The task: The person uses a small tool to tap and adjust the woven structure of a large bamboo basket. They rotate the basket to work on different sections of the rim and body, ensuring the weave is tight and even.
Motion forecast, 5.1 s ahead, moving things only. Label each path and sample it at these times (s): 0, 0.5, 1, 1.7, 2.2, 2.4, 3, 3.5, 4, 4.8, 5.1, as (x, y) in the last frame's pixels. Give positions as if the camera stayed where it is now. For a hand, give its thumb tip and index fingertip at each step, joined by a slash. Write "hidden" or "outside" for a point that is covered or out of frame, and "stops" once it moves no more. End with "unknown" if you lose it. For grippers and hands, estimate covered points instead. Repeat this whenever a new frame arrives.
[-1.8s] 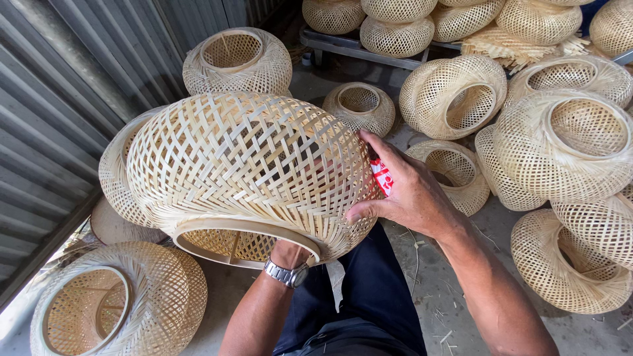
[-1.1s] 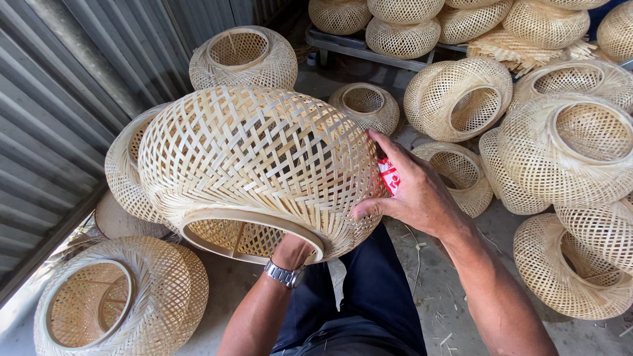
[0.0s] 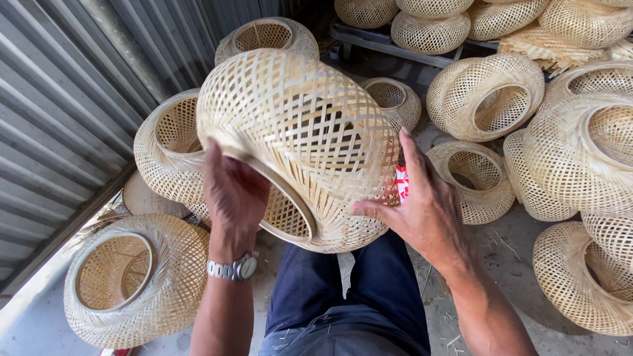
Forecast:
woven bamboo basket: (299, 150) (312, 142) (319, 143) (310, 129) (298, 125) (293, 125) (286, 134) stops
knife with red and white wrapping: (403, 184) (436, 194) (405, 180) (440, 194) (407, 259) (421, 215) (387, 183) (392, 177) (367, 172) stops
left hand: (214, 138)/(244, 130) (272, 111)/(278, 95) (300, 110)/(305, 99) (297, 112)/(301, 99) (300, 136)/(295, 119) (296, 138)/(288, 119) (285, 139)/(273, 118) (277, 142)/(265, 122) (276, 138)/(263, 119) (279, 142)/(267, 122) (282, 142)/(270, 124)
right hand: (355, 211)/(408, 131) (405, 192)/(434, 141) (383, 173)/(399, 127) (409, 189)/(430, 149) (404, 237)/(391, 225) (394, 217)/(397, 187) (356, 183)/(368, 140) (378, 183)/(375, 136) (361, 184)/(354, 133) (369, 182)/(336, 156) (355, 191)/(341, 159)

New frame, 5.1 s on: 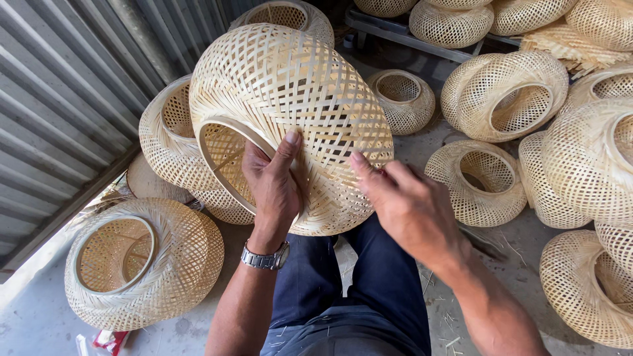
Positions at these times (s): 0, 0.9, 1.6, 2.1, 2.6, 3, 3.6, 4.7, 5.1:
woven bamboo basket: (292, 130) (296, 122) (309, 131) (321, 140) (325, 143) (329, 145) (324, 138) (329, 146) (325, 144)
knife with red and white wrapping: (384, 174) (403, 187) (392, 174) (407, 168) (396, 172) (395, 176) (399, 175) (391, 174) (408, 180)
left hand: (292, 136)/(279, 117) (252, 124)/(260, 109) (275, 128)/(279, 111) (276, 114)/(284, 112) (285, 111)/(295, 106) (288, 115)/(300, 110) (290, 119)/(300, 108) (311, 131)/(317, 115) (302, 130)/(304, 116)
right hand: (364, 192)/(352, 158) (387, 191)/(405, 139) (365, 171)/(376, 139) (379, 170)/(371, 139) (376, 178)/(362, 144) (378, 186)/(367, 150) (373, 177)/(386, 140) (381, 182)/(367, 153) (382, 180)/(391, 145)

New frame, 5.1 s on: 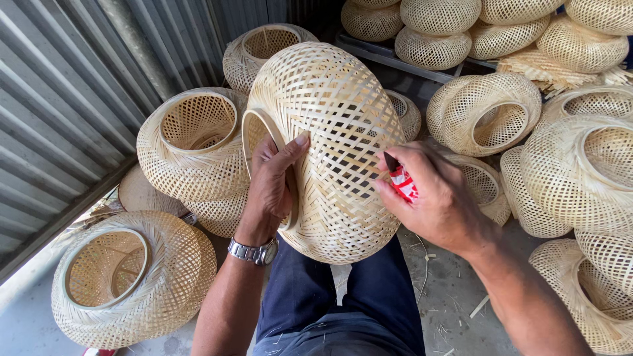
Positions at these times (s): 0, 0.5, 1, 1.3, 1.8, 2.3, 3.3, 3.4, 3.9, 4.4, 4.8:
woven bamboo basket: (323, 152) (320, 149) (316, 144) (315, 145) (313, 144) (315, 145) (318, 150) (322, 152) (332, 160) (333, 160) (329, 151)
knife with red and white wrapping: (403, 184) (395, 190) (423, 176) (395, 174) (391, 191) (409, 191) (415, 179) (431, 179) (406, 189) (404, 193) (439, 176)
left hand: (302, 139)/(304, 127) (299, 141)/(302, 127) (288, 145)/(289, 126) (292, 150)/(291, 130) (295, 153)/(294, 132) (298, 159)/(294, 136) (275, 136)/(290, 130) (285, 130)/(299, 123) (304, 124)/(317, 125) (308, 129)/(320, 128) (303, 131)/(314, 122)
right hand: (378, 185)/(386, 152) (371, 190)/(381, 165) (385, 168)/(400, 140) (372, 169)/(382, 144) (366, 187)/(374, 163) (374, 177)/(388, 156) (374, 193)/(398, 138) (390, 187)/(405, 134) (384, 193)/(371, 148) (383, 197)/(373, 163) (402, 177)/(411, 135)

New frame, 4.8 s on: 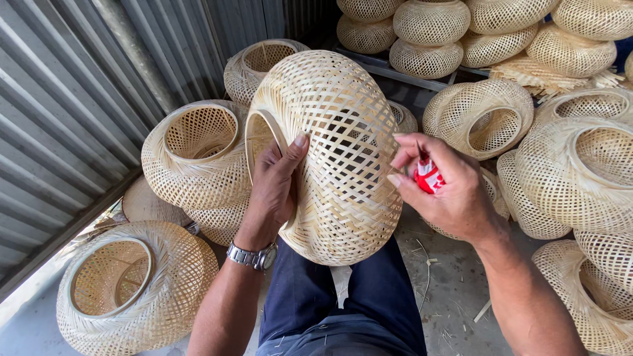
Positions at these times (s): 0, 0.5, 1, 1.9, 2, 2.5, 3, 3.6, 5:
woven bamboo basket: (324, 157) (315, 163) (317, 169) (320, 150) (319, 149) (317, 153) (328, 161) (326, 156) (307, 141)
knife with red and white wrapping: (428, 177) (389, 176) (390, 179) (406, 183) (401, 183) (396, 186) (382, 187) (436, 160) (416, 178)
left hand: (299, 139)/(310, 130) (304, 145)/(314, 139) (304, 146)/(315, 139) (306, 161)/(307, 143) (306, 164)/(306, 144) (311, 172)/(309, 153) (315, 167)/(320, 147) (308, 173)/(311, 155) (314, 179)/(300, 162)
right hand: (394, 179)/(401, 139) (372, 177)/(371, 141) (371, 179)/(369, 145) (374, 184)/(381, 142) (371, 185)/(378, 144) (370, 186)/(373, 151) (369, 194)/(354, 162) (397, 162)/(409, 127) (382, 187)/(403, 143)

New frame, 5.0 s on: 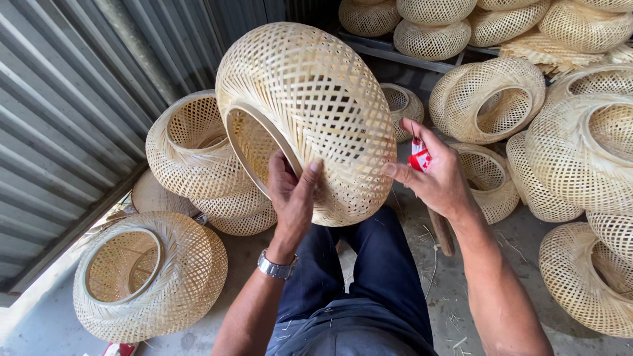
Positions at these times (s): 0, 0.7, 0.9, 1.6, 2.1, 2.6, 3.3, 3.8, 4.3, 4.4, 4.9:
woven bamboo basket: (307, 125) (306, 140) (325, 140) (338, 141) (335, 139) (337, 140) (322, 124) (325, 134) (332, 142) (332, 140) (325, 140)
knife with red and white wrapping: (420, 160) (409, 191) (442, 174) (404, 170) (396, 174) (403, 169) (416, 164) (405, 168) (389, 174) (390, 173) (422, 153)
left hand: (315, 164)/(300, 147) (295, 155)/(290, 137) (304, 145)/(303, 127) (333, 136)/(336, 120) (332, 132)/(337, 121) (333, 129)/(336, 121) (314, 150)/(304, 131) (313, 154)/(308, 137) (314, 150)/(315, 131) (312, 151)/(312, 131) (304, 167)/(305, 151)
right hand: (384, 171)/(407, 124) (375, 208)/(396, 148) (404, 176)/(422, 129) (391, 178)/(377, 147) (390, 180)/(375, 147) (384, 169)/(376, 139) (383, 160)/(395, 123) (373, 172)/(380, 137) (368, 185)/(360, 150) (367, 185)/(360, 149) (384, 160)/(402, 117)

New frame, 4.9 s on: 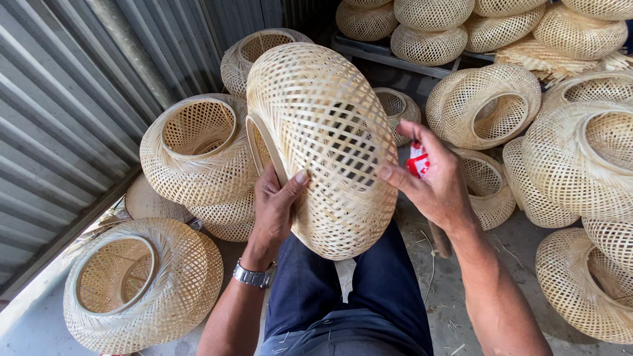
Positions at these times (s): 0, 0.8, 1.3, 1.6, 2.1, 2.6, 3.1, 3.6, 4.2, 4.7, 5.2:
woven bamboo basket: (322, 150) (310, 140) (306, 138) (304, 135) (302, 135) (299, 132) (300, 135) (296, 138) (298, 138) (288, 137) (275, 137)
knife with red and white wrapping: (418, 163) (423, 187) (397, 177) (385, 179) (412, 151) (381, 186) (375, 187) (375, 187) (375, 186) (415, 222) (422, 280)
left hand: (301, 178)/(302, 160) (282, 143)/(291, 129) (282, 146)/(288, 131) (283, 149)/(288, 132) (276, 154)/(282, 137) (274, 156)/(278, 138) (278, 154)/(280, 134) (275, 154)/(279, 137) (278, 155)/(283, 138) (269, 152)/(271, 135) (266, 155)/(272, 141)
right hand: (381, 170)/(398, 128) (384, 187)/(404, 139) (389, 186)/(386, 150) (374, 191)/(373, 138) (405, 157)/(404, 120) (375, 202)/(371, 143) (371, 204)/(357, 148) (356, 230)/(331, 207) (369, 200)/(362, 146) (418, 196)/(419, 164) (421, 248)/(414, 251)

